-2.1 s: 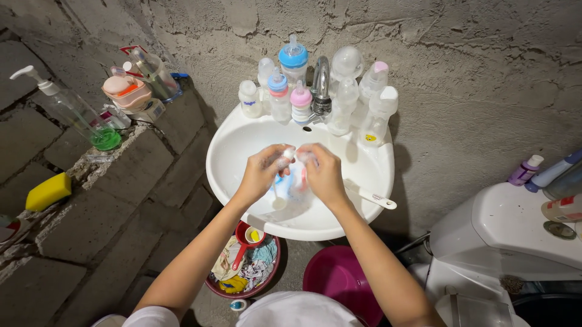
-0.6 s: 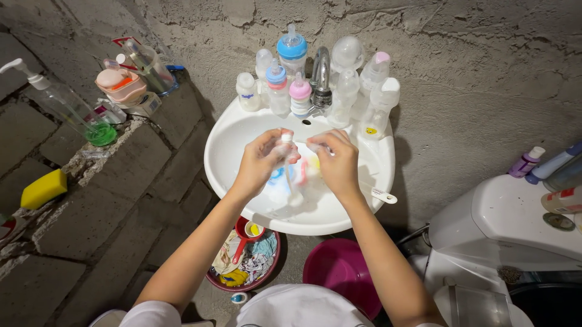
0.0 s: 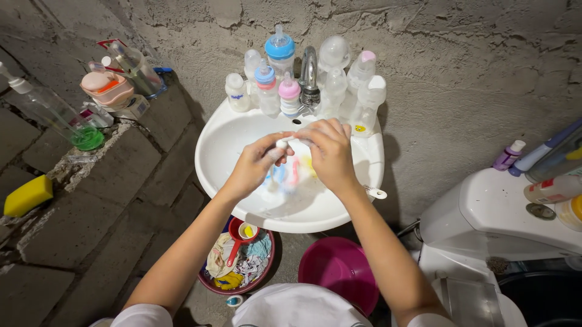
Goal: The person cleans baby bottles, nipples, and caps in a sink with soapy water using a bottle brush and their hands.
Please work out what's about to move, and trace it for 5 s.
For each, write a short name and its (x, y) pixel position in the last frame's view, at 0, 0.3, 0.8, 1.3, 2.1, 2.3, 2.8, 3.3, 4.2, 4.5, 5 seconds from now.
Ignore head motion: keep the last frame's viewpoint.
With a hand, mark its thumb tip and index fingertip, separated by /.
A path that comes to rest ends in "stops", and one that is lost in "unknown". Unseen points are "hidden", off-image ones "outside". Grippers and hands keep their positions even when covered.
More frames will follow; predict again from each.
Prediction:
thin white cleaning brush: (314, 136) (340, 126) (304, 121) (300, 119) (297, 140) (298, 153) (312, 190) (333, 155) (330, 143) (326, 139) (335, 132)
white bottle straw with round end: (281, 146) (281, 145) (274, 147) (269, 144) (277, 145) (276, 149) (266, 160) (244, 158) stops
clear silicone bottle nipple: hidden hidden hidden hidden hidden hidden hidden (305, 160) (303, 152) (302, 150) (304, 145)
left hand: (282, 149)/(290, 136) (281, 148)/(290, 136) (276, 149)/(281, 143) (270, 148)/(276, 139) (287, 151)/(282, 131) (287, 154)/(282, 138) (254, 122)/(272, 123) (295, 138)/(310, 147) (313, 154)/(308, 134) (314, 154)/(311, 139) (306, 151)/(308, 137)
right hand: (310, 142)/(299, 136) (309, 137)/(299, 134) (300, 127)/(296, 126) (306, 109)/(308, 111) (287, 137)/(288, 136) (294, 145)/(284, 148) (305, 205)/(302, 195) (328, 152)/(323, 147) (333, 149)/(325, 144) (332, 141)/(326, 139) (339, 134)/(332, 131)

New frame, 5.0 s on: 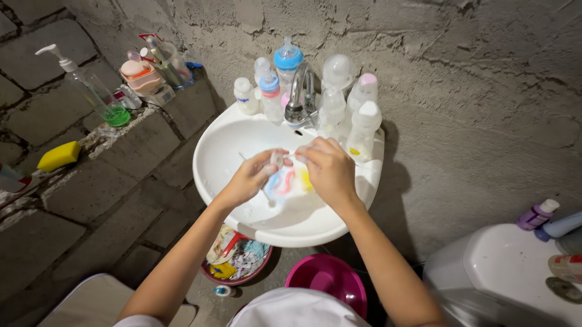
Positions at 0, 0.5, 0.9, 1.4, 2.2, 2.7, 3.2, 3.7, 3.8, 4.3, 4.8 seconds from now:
thin white cleaning brush: (300, 155) (295, 158) (301, 163) (297, 180) (268, 173) (266, 187) (268, 196) (277, 204) (277, 204) (282, 205) (293, 199)
clear silicone bottle nipple: (276, 161) (282, 166) (268, 168) (264, 169) (248, 177) (242, 175) (241, 175) (246, 177) (246, 176) (247, 177) (234, 171)
left hand: (275, 167)/(285, 153) (283, 176)/(285, 157) (278, 171)/(276, 149) (263, 173)/(268, 157) (252, 175)/(254, 170) (242, 176)/(241, 165) (244, 178)/(241, 166) (248, 184)/(253, 171) (245, 184)/(251, 169) (248, 179)/(253, 170) (235, 165)/(239, 163)
right hand: (305, 158)/(298, 153) (299, 162)/(292, 161) (301, 169)/(294, 163) (296, 182)/(291, 174) (270, 177)/(266, 168) (257, 184)/(252, 178) (255, 181)/(253, 176) (254, 183)/(252, 179) (252, 183)/(251, 181) (258, 187)/(255, 181) (286, 191)/(284, 190)

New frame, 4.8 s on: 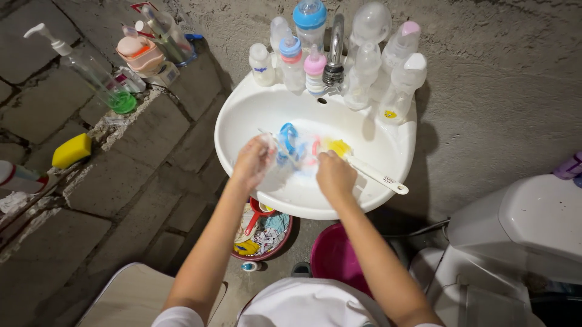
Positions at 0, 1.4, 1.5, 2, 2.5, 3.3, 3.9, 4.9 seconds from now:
bottle brush with yellow sponge head and white handle: (367, 170) (367, 170) (367, 170) (367, 170) (367, 170) (367, 170) (372, 179) (356, 197)
clear silicone bottle nipple: (266, 145) (254, 148) (254, 149) (254, 149) (241, 156) stops
left hand: (266, 139)/(271, 137) (252, 146)/(251, 145) (252, 146)/(251, 146) (254, 149)/(254, 145) (298, 139)/(301, 132) (329, 134)/(334, 132) (345, 130)/(333, 121) (332, 127)/(338, 136)
right hand: (324, 160)/(321, 160) (310, 158)/(312, 149) (312, 157)/(313, 148) (302, 155)/(308, 137) (317, 88)/(324, 73) (324, 140)/(330, 139) (338, 150)/(345, 139) (312, 108)/(314, 125)

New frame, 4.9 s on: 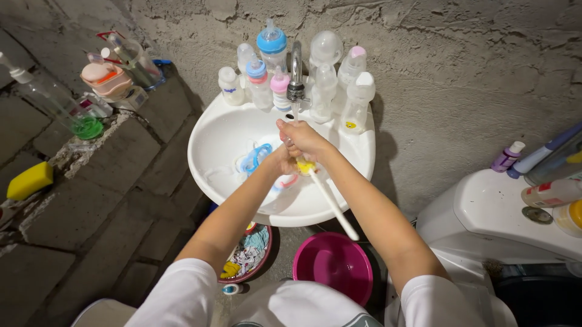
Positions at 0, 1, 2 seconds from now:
bottle brush with yellow sponge head and white handle: (327, 200) (300, 192) (307, 186)
left hand: (300, 140)/(307, 148) (283, 133)/(293, 140) (309, 135)/(311, 136)
right hand: (279, 124)/(283, 138) (291, 129)/(286, 137) (307, 146)/(305, 151)

